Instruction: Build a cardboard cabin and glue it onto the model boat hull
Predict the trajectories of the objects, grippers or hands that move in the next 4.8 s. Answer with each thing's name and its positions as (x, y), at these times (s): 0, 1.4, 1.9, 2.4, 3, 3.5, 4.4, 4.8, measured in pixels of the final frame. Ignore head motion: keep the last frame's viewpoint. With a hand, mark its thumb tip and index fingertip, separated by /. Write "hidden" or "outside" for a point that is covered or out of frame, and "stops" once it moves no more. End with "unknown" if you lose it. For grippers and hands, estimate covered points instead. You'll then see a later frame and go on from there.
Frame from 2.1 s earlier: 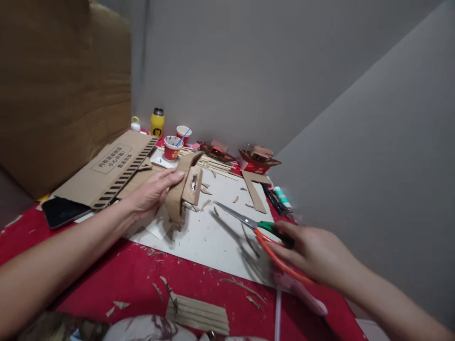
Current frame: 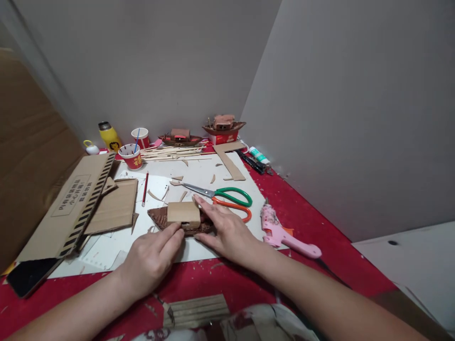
cardboard model boat with tan cabin: (182, 218) (183, 217) (183, 212) (186, 202) (180, 202) (185, 206) (183, 205) (178, 198)
left hand: (172, 245)/(184, 235) (176, 240)/(188, 229) (181, 235)/(187, 217) (181, 213)/(163, 188) (189, 219)/(190, 204) (199, 223)/(195, 214) (199, 224)/(189, 205) (193, 216)/(185, 203)
right hand: (198, 234)/(194, 196) (198, 231)/(192, 199) (198, 231)/(197, 196) (201, 222)/(207, 189) (211, 223)/(205, 202) (210, 231)/(196, 215) (201, 237)/(194, 213) (212, 219)/(213, 205)

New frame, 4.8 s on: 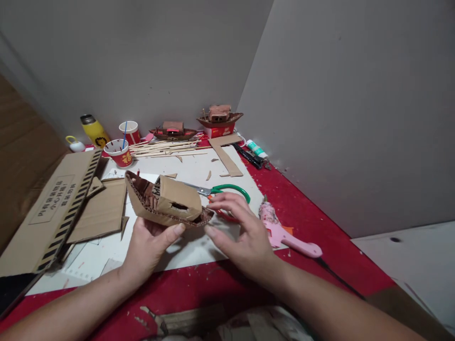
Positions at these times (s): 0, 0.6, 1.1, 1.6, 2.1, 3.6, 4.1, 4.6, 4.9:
cardboard model boat with tan cabin: (169, 202) (179, 217) (175, 223) (176, 228) stops
left hand: (186, 223)/(178, 206) (156, 246)/(165, 234) (175, 247)/(178, 235) (171, 254)/(180, 244) (172, 257)/(179, 246) (171, 257)/(179, 246) (168, 247)/(178, 236) (173, 254)/(181, 240) (176, 255)/(182, 242)
right hand: (207, 226)/(208, 210) (193, 239)/(196, 244) (189, 246)/(190, 247) (187, 243)/(187, 250) stops

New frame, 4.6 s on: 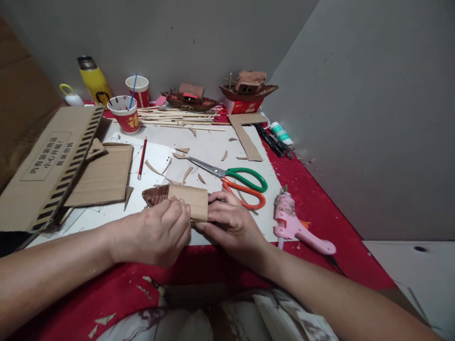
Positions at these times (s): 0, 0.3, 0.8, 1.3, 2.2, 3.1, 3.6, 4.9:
cardboard model boat with tan cabin: (186, 203) (186, 204) (186, 205) (186, 208) (185, 207) (185, 206) (189, 198) (202, 223)
left hand: (183, 233)/(190, 219) (186, 234)/(192, 221) (186, 223)/(190, 218) (169, 244)/(182, 230) (175, 233)/(185, 227) (177, 232)/(185, 226) (188, 201)/(173, 167) (220, 220)/(202, 191)
right hand: (196, 225)/(196, 229) (196, 225)/(197, 232) (197, 225)/(198, 231) (198, 224)/(198, 230) (196, 225)/(195, 231) (197, 224)/(198, 229) (208, 219)/(204, 221) (221, 222)/(221, 226)

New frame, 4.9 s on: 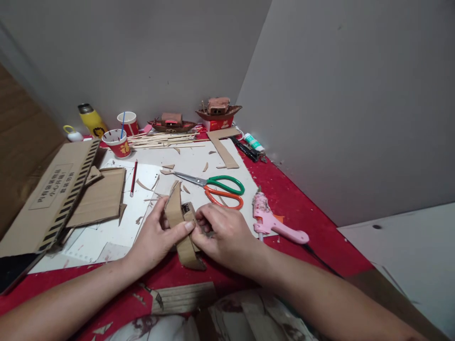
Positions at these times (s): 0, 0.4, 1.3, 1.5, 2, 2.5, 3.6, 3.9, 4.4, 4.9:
cardboard model boat with tan cabin: (182, 225) (174, 225) (140, 210) (137, 212) (153, 203) (164, 203) (180, 198) (183, 200) (185, 211) (184, 220)
left hand: (194, 220)/(183, 199) (168, 204)/(176, 194) (138, 185)/(166, 196) (140, 188)/(165, 199) (145, 186)/(162, 186) (149, 190)/(163, 185) (167, 211)/(160, 183) (166, 209)/(161, 185) (164, 210)/(165, 200) (164, 219)/(165, 210)
right hand: (198, 223)/(198, 227) (203, 216)/(204, 215) (204, 225)/(209, 182) (202, 225)/(203, 187) (187, 232)/(185, 193) (182, 235)/(188, 187) (205, 198)/(205, 173) (211, 200)/(206, 174) (214, 201)/(203, 178) (213, 203)/(201, 182)

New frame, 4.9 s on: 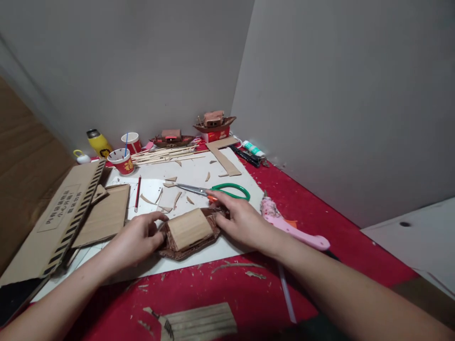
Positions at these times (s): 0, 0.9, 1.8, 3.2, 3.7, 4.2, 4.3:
cardboard model boat with tan cabin: (190, 232) (193, 230) (197, 239) (196, 264) (196, 269) (188, 268) (191, 270)
left hand: (169, 232)/(170, 224) (164, 237)/(172, 224) (172, 218)/(173, 217) (181, 228)/(185, 234) stops
right hand: (219, 213)/(204, 192) (222, 214)/(210, 199) (215, 226)/(206, 220) (189, 222)/(190, 225) (193, 228)/(197, 229) (195, 227)/(194, 229) (197, 227)/(194, 230)

